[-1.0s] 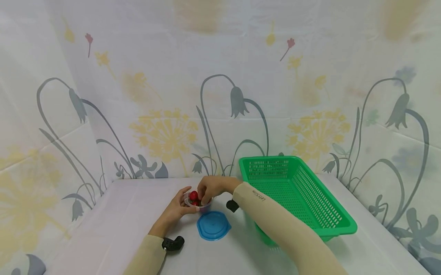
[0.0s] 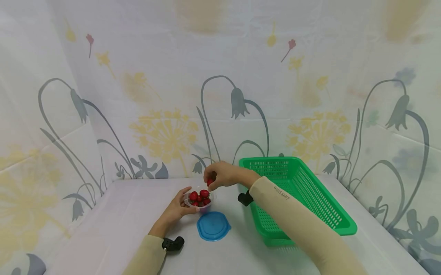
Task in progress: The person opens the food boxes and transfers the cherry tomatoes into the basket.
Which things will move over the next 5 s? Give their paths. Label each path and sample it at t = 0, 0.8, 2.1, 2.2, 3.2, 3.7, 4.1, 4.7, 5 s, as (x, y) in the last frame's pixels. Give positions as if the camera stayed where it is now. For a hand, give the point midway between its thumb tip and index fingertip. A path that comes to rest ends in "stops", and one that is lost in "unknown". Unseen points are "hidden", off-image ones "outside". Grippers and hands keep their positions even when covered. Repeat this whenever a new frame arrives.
red cherry tomato: (209, 183) (247, 170) (261, 198) (261, 198) (259, 202) stops
right hand: (210, 187) (245, 174) (259, 200) (259, 200) (259, 199) (255, 186) (245, 177) (217, 178) (207, 182)

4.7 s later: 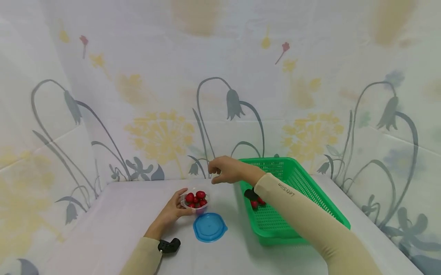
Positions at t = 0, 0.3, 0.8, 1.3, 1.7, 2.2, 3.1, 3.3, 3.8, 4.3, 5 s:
red cherry tomato: (201, 195) (201, 195) (200, 195) (199, 195) (198, 196) (197, 197) (198, 195) (200, 192) (220, 180) (248, 177) (265, 189)
right hand: (213, 179) (203, 183) (197, 192) (198, 197) (199, 200) (200, 201) (199, 198) (199, 195) (219, 184) (248, 179) (265, 191)

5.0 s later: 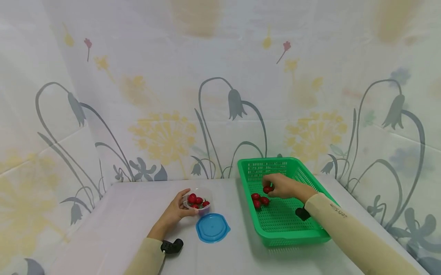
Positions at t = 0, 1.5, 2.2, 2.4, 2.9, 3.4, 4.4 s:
red cherry tomato: (267, 189) (273, 199) stops
right hand: (268, 191) (270, 194) (247, 173) (237, 173) (216, 179) (198, 190) (192, 201)

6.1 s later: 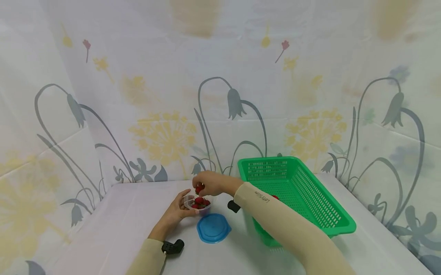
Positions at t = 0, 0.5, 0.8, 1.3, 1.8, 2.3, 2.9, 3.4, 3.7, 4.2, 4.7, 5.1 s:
red cherry tomato: (199, 189) (215, 180) (228, 178) (250, 178) (263, 188) (267, 198) (268, 202) (268, 204) (269, 206) stops
right hand: (199, 192) (214, 184) (227, 182) (249, 182) (262, 191) (266, 202) (267, 206) (268, 206) (267, 205) (255, 189) (236, 183) (221, 185)

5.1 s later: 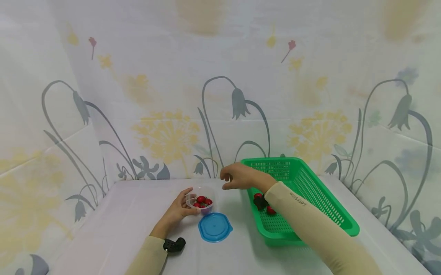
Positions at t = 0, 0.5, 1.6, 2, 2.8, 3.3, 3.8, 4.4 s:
red cherry tomato: (201, 199) (201, 199) hidden hidden hidden hidden (200, 195) (210, 190)
right hand: (224, 185) (211, 190) (202, 205) (202, 207) (202, 207) (202, 205) (202, 199) (211, 192)

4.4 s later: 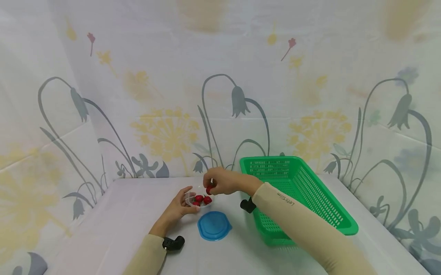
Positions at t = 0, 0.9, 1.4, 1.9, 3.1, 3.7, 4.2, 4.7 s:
red cherry tomato: (209, 189) (253, 181) (265, 186) (264, 197) (262, 212) stops
right hand: (210, 190) (253, 182) (264, 187) (264, 198) (264, 200) (251, 181) (229, 181) (212, 187)

